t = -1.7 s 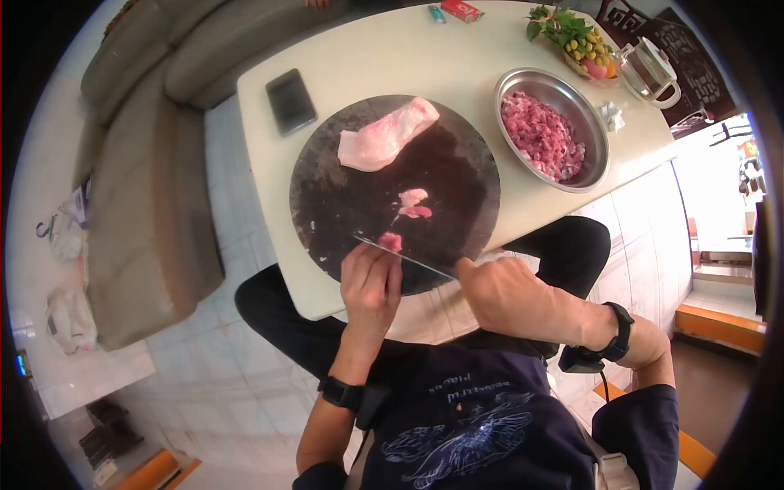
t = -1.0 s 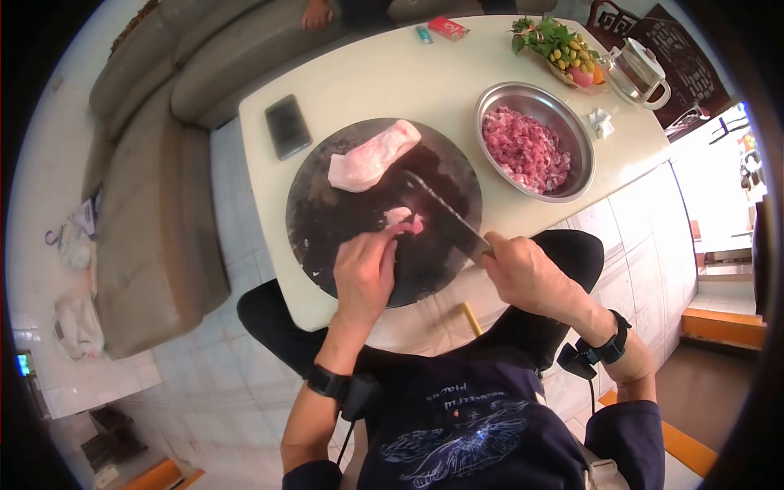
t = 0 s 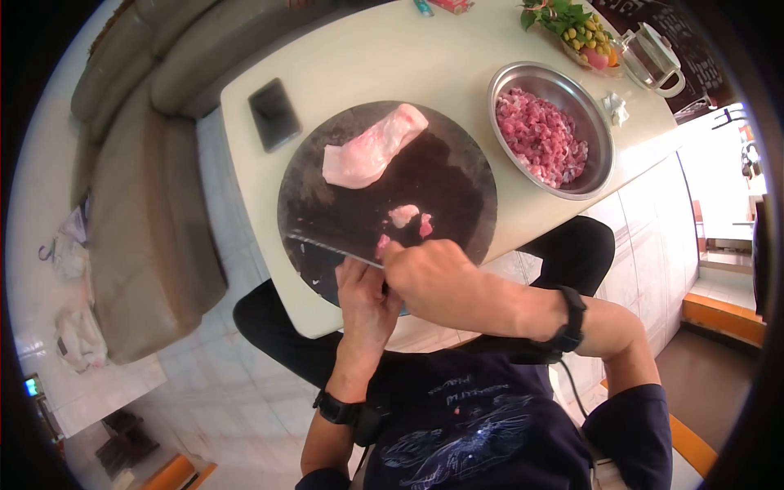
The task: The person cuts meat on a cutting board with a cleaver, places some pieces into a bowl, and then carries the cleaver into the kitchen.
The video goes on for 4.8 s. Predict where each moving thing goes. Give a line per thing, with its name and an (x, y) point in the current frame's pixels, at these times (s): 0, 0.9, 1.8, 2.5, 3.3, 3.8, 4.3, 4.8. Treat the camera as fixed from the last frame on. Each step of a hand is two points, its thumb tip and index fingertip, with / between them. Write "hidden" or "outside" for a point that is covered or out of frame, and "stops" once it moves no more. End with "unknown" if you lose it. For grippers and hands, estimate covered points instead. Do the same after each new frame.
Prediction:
steel cleaver with black handle: (341, 252) (412, 247) (478, 214) (485, 214) (629, 137) (625, 143) (455, 186) (396, 240)
long slab of pork fat with skin: (374, 148) (374, 148) (374, 148) (374, 148) (374, 148) (391, 132) (368, 207) (375, 203)
small bits of cut pork: (386, 245) (400, 235) (385, 260) (442, 205) (539, 122) hidden hidden hidden
left hand: (396, 273)/(393, 256) (393, 250)/(389, 249) (394, 278)/(381, 238) (453, 218)/(446, 189) (546, 155)/(546, 150) (404, 148)/(389, 103) (379, 249)/(353, 219) (371, 250)/(358, 231)
right hand: (415, 277)/(410, 269) (480, 293)/(483, 286) (502, 259)/(492, 238) (497, 267)/(492, 271) (629, 182)/(622, 186) (627, 193)/(619, 196) (500, 248)/(515, 245) (482, 266)/(477, 256)

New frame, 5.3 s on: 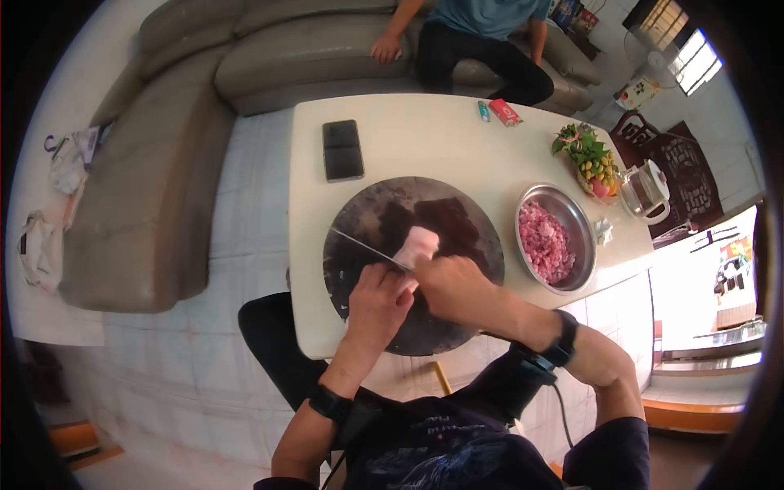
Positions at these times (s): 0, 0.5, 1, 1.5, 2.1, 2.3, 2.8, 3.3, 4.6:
steel cleaver with black handle: (374, 251) (417, 270) (438, 282) (437, 287) (427, 260) (415, 339) (424, 373) (380, 366) (421, 340)
long slab of pork fat with skin: (415, 250) (421, 258) (421, 259) (416, 259) (410, 283) (413, 297) (403, 317) (406, 316) (408, 308)
left hand: (401, 296)/(405, 280) (402, 290)/(404, 278) (402, 298)/(403, 284) (402, 304)/(403, 288) (403, 316)/(393, 292) (406, 335)/(402, 316) (400, 364)/(397, 352) (394, 364)/(392, 351) (393, 356)/(397, 354)
right hand: (436, 293)/(433, 279) (463, 306)/(459, 292) (475, 314)/(479, 304) (479, 322)/(476, 306) (469, 293)/(461, 305) (466, 349)/(451, 333) (463, 401)/(458, 374) (413, 394)/(412, 356) (441, 377)/(451, 336)

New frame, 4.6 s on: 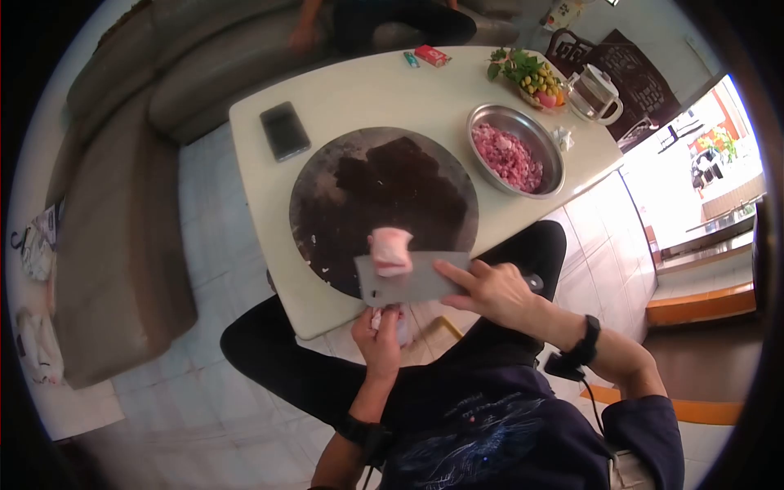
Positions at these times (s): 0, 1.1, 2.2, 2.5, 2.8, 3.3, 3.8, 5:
steel cleaver with black handle: (413, 278) (421, 326) (356, 269) (383, 263) (384, 251) (349, 231) (404, 229) (452, 177)
long slab of pork fat with skin: (391, 255) (401, 290) (367, 248) (373, 245) (384, 308) (392, 293) (399, 288) (399, 201)
square chunk of pork fat: hidden hidden hidden hidden (398, 212) (372, 173) stops
left hand: (390, 305)/(394, 303) (395, 322)/(394, 311) (384, 290)/(390, 291) (392, 290)/(398, 288) (375, 287)/(382, 289) (382, 266)/(386, 262) (393, 270)/(388, 267) (365, 220)/(365, 187)
right hand: (447, 311)/(442, 265) (463, 349)/(453, 307) (392, 292)/(390, 244) (414, 287)/(419, 242) (419, 279)/(423, 239) (381, 252)/(389, 224) (439, 250)/(451, 237) (497, 200)/(503, 243)

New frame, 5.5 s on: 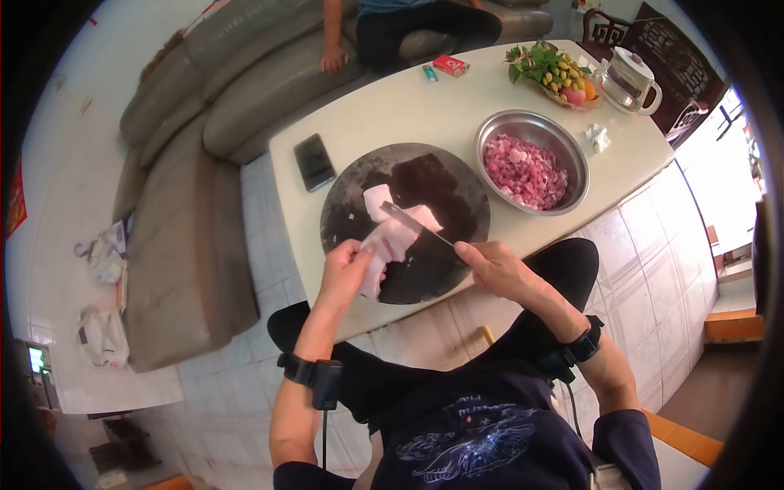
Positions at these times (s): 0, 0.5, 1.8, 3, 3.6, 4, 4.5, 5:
steel cleaver with black handle: (416, 225) (394, 264) (381, 316) (389, 247) (389, 279) (396, 317) (380, 310) (377, 296)
long slab of pork fat with skin: (393, 240) (406, 254) (411, 256) (409, 259) (410, 249) (415, 266) (408, 266) (407, 264)
left hand: (376, 254)/(375, 257) (401, 311)/(409, 301) (415, 316)/(411, 302) (404, 313)/(412, 313) (407, 286)/(406, 283) (416, 306)/(418, 310) (417, 313)/(417, 298) (409, 307)/(418, 304)
right hand: (459, 245)/(466, 268) (442, 280)/(447, 268) (414, 339)/(413, 292) (423, 257)/(445, 276) (427, 287)/(440, 287) (433, 334)/(441, 300) (410, 331)/(423, 292) (408, 316)/(434, 277)

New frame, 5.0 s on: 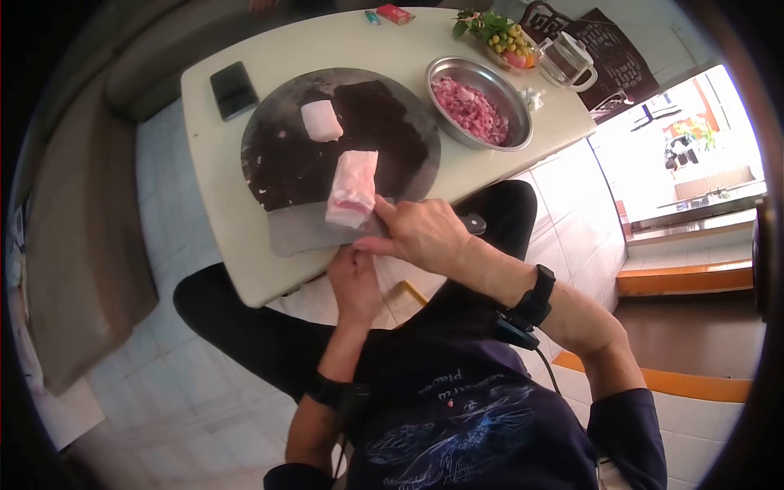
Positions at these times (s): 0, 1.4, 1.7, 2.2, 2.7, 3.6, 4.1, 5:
steel cleaver with black handle: (321, 228) (384, 199) (326, 188) (373, 115) (353, 158) (291, 158) (327, 148) (329, 178)
long slab of pork fat with skin: (353, 190) (371, 183) (336, 176) (334, 174) (362, 142) (352, 136) (359, 134) (356, 150)
left hand: (359, 241)/(366, 239) (318, 261)/(330, 262) (382, 259)/(389, 258) (283, 258)/(299, 243) (342, 180)/(315, 164) (341, 190)/(330, 173) (349, 196)/(343, 200) (360, 224)/(356, 215)
right hand: (365, 248)/(389, 203) (416, 216)/(445, 199) (357, 208)/(393, 178) (412, 118)/(445, 173) (402, 183)/(402, 198) (337, 187)/(348, 161) (376, 176)/(381, 166) (391, 185)/(394, 186)

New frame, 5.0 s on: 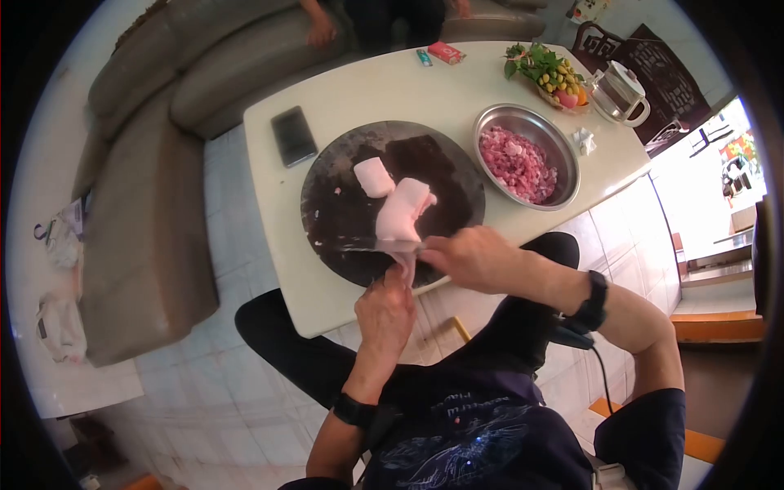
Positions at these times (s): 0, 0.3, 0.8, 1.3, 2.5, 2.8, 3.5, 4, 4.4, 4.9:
steel cleaver with black handle: (374, 246) (377, 247) (350, 233) (413, 193) (414, 254) (340, 247) (410, 248) (399, 235) (410, 251) (363, 231)
long slab of pork fat with skin: (402, 214) (400, 215) (399, 208) (353, 226) (404, 212) (404, 209) (401, 213) (402, 207) (395, 210) (393, 208)
left hand: (402, 283)/(399, 274) (363, 279)/(363, 268) (395, 283)/(392, 274) (329, 214)/(333, 208) (390, 282)/(388, 276) (390, 280)/(384, 278) (380, 273)/(379, 272) (378, 273)/(379, 271) (384, 264)/(380, 264) (383, 263)/(380, 265)
right hand: (426, 257)/(432, 254) (442, 264)/(439, 257) (383, 247)/(393, 240) (449, 199)/(449, 227) (473, 258)/(472, 248) (411, 268)/(407, 257) (451, 266)/(458, 257) (436, 265)/(451, 264) (459, 279)/(457, 264) (423, 258)/(419, 246)

